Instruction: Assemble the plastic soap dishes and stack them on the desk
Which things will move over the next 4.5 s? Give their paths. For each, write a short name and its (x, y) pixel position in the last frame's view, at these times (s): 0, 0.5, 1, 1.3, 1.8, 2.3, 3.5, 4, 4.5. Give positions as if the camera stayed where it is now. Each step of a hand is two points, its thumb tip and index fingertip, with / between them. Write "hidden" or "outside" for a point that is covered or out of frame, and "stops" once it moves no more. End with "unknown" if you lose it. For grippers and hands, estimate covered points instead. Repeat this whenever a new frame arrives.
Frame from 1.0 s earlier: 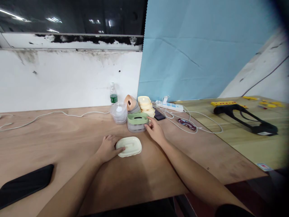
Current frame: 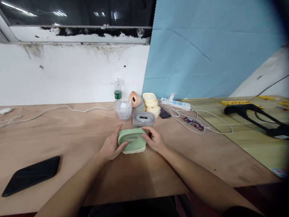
green slotted soap tray: (132, 139) (133, 142) (130, 142) (130, 141) (128, 143) (130, 142) (119, 142) (115, 133) (99, 120)
clear soap dish lid: (123, 105) (123, 105) (123, 105) (122, 106) (123, 128) (130, 135) (118, 139) (113, 129) (98, 116)
left hand: (126, 142)/(121, 124) (124, 140)/(125, 133) (120, 139)/(124, 133) (123, 139)/(125, 133) (119, 133)/(115, 120) (123, 136)/(120, 129) (115, 132)/(115, 127) (118, 139)/(122, 132) (106, 128)/(100, 118)
right hand: (142, 134)/(141, 129) (139, 135)/(139, 136) (134, 120)/(132, 115) (122, 114)/(119, 107) (138, 128)/(138, 127) (139, 126)/(143, 139) (128, 152)/(131, 149) (150, 122)/(149, 125) (159, 106)/(158, 103)

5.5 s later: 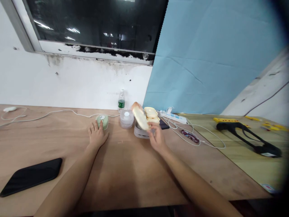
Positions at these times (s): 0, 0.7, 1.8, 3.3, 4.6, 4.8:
cream soap dish base: (140, 118) (131, 151) (132, 151) (133, 161) hidden hidden
gray slotted soap tray: (141, 130) (141, 130) (149, 123) (134, 150) (127, 147) (128, 147)
left hand: (108, 132)/(102, 121) (125, 142)/(124, 142) (125, 145)/(123, 138) (124, 145)/(122, 149) (118, 141)/(118, 134) (118, 136)/(115, 128)
right hand: (150, 131)/(150, 129) (139, 148)/(145, 152) (153, 133)/(152, 129) (139, 143)/(135, 141) (129, 122)/(128, 114) (131, 122)/(133, 116)

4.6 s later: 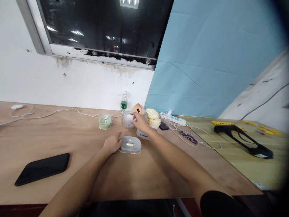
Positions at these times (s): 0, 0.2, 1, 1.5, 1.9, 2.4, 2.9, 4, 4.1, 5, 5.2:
gray slotted soap tray: (130, 145) (130, 145) (130, 146) (129, 146) (129, 146) (128, 145) (125, 142) (114, 125) (108, 121) (103, 118) (99, 120)
clear soap dish lid: (128, 116) (130, 116) (130, 139) (129, 141) (129, 141) (128, 140) (125, 137) (115, 121) (110, 116) (103, 115) (99, 116)
left hand: (121, 139)/(121, 133) (121, 134)/(118, 127) (124, 133)/(123, 131) (124, 135)/(123, 138) (124, 136)/(123, 138) (121, 132)/(119, 133) (122, 132)/(119, 130) (116, 132)/(113, 120) (112, 127)/(107, 116) (110, 124)/(99, 114) (105, 126)/(95, 116)
right hand: (132, 122)/(131, 114) (134, 121)/(136, 116) (141, 133)/(138, 135) (138, 137)/(136, 137) (137, 139)/(135, 139) (136, 141)/(137, 142) (131, 151)/(134, 151) (131, 151)/(130, 148) (131, 151)/(130, 148) (132, 152)/(130, 148) (133, 149)/(132, 145)

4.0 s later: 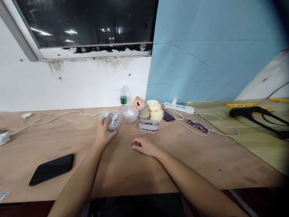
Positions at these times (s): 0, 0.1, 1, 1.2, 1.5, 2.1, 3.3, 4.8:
gray slotted soap tray: (113, 122) (108, 119) (103, 117) (99, 119) (94, 122) stops
clear soap dish lid: (114, 118) (108, 114) (102, 113) (98, 115) (93, 118) stops
cream soap dish base: (154, 104) (154, 104) (154, 104) (154, 104) (154, 104) (154, 104) (160, 102) (138, 140)
left hand: (116, 130)/(111, 118) (112, 125)/(105, 114) (110, 122)/(98, 113) (105, 125)/(94, 115) (100, 126)/(88, 119) (101, 123)/(89, 115) (128, 133)/(127, 124) (133, 143)/(132, 136)
right hand: (133, 147)/(132, 144) (133, 147)/(132, 144) (133, 148)/(132, 144) (134, 145)/(133, 141) (150, 124)/(148, 124) (160, 118)/(159, 117) (160, 111)/(159, 110) (148, 129)/(149, 129)

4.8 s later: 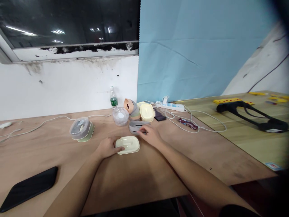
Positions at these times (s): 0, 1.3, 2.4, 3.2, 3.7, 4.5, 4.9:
cream soap dish base: (127, 145) (125, 155) (125, 155) hidden hidden hidden hidden
gray slotted soap tray: (139, 126) (128, 141) (128, 145) (126, 146) (126, 146) (118, 145) (112, 150)
clear soap dish lid: (121, 115) (121, 115) (120, 114) (126, 139) (126, 141) (117, 141) (112, 145)
left hand: (123, 148)/(123, 140) (122, 142)/(119, 130) (120, 139)/(121, 140) (119, 139)/(116, 128) (120, 139)/(118, 133) (111, 131)/(106, 127) (114, 135)/(110, 133)
right hand: (138, 131)/(140, 131) (136, 135)/(135, 132) (124, 122)/(120, 118) (135, 132)/(134, 127) (133, 134)/(132, 133) (131, 140)/(133, 144) (129, 144)/(130, 144)

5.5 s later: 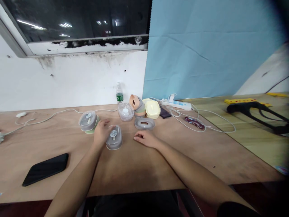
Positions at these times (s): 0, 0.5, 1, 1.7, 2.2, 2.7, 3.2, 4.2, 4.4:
gray slotted soap tray: (114, 139) (114, 134) (111, 132) (88, 116) stops
clear soap dish lid: (114, 134) (114, 130) (111, 128) (87, 112) (85, 113) stops
cream soap dish base: (153, 108) (153, 108) (153, 108) (153, 108) (153, 108) (152, 108) (146, 116) (129, 134) (129, 141)
left hand: (114, 125)/(109, 121) (120, 141)/(113, 130) (116, 140)/(112, 128) (95, 120)/(80, 111) (130, 137)/(130, 133) (127, 138)/(127, 133) (125, 135)/(123, 123) (121, 131)/(123, 128) (122, 134)/(125, 133)
right hand: (134, 138)/(134, 138) (134, 139)/(135, 139) (135, 139)/(134, 138) (135, 139)/(135, 138) (145, 125)/(144, 126) (154, 120)/(154, 114) unknown

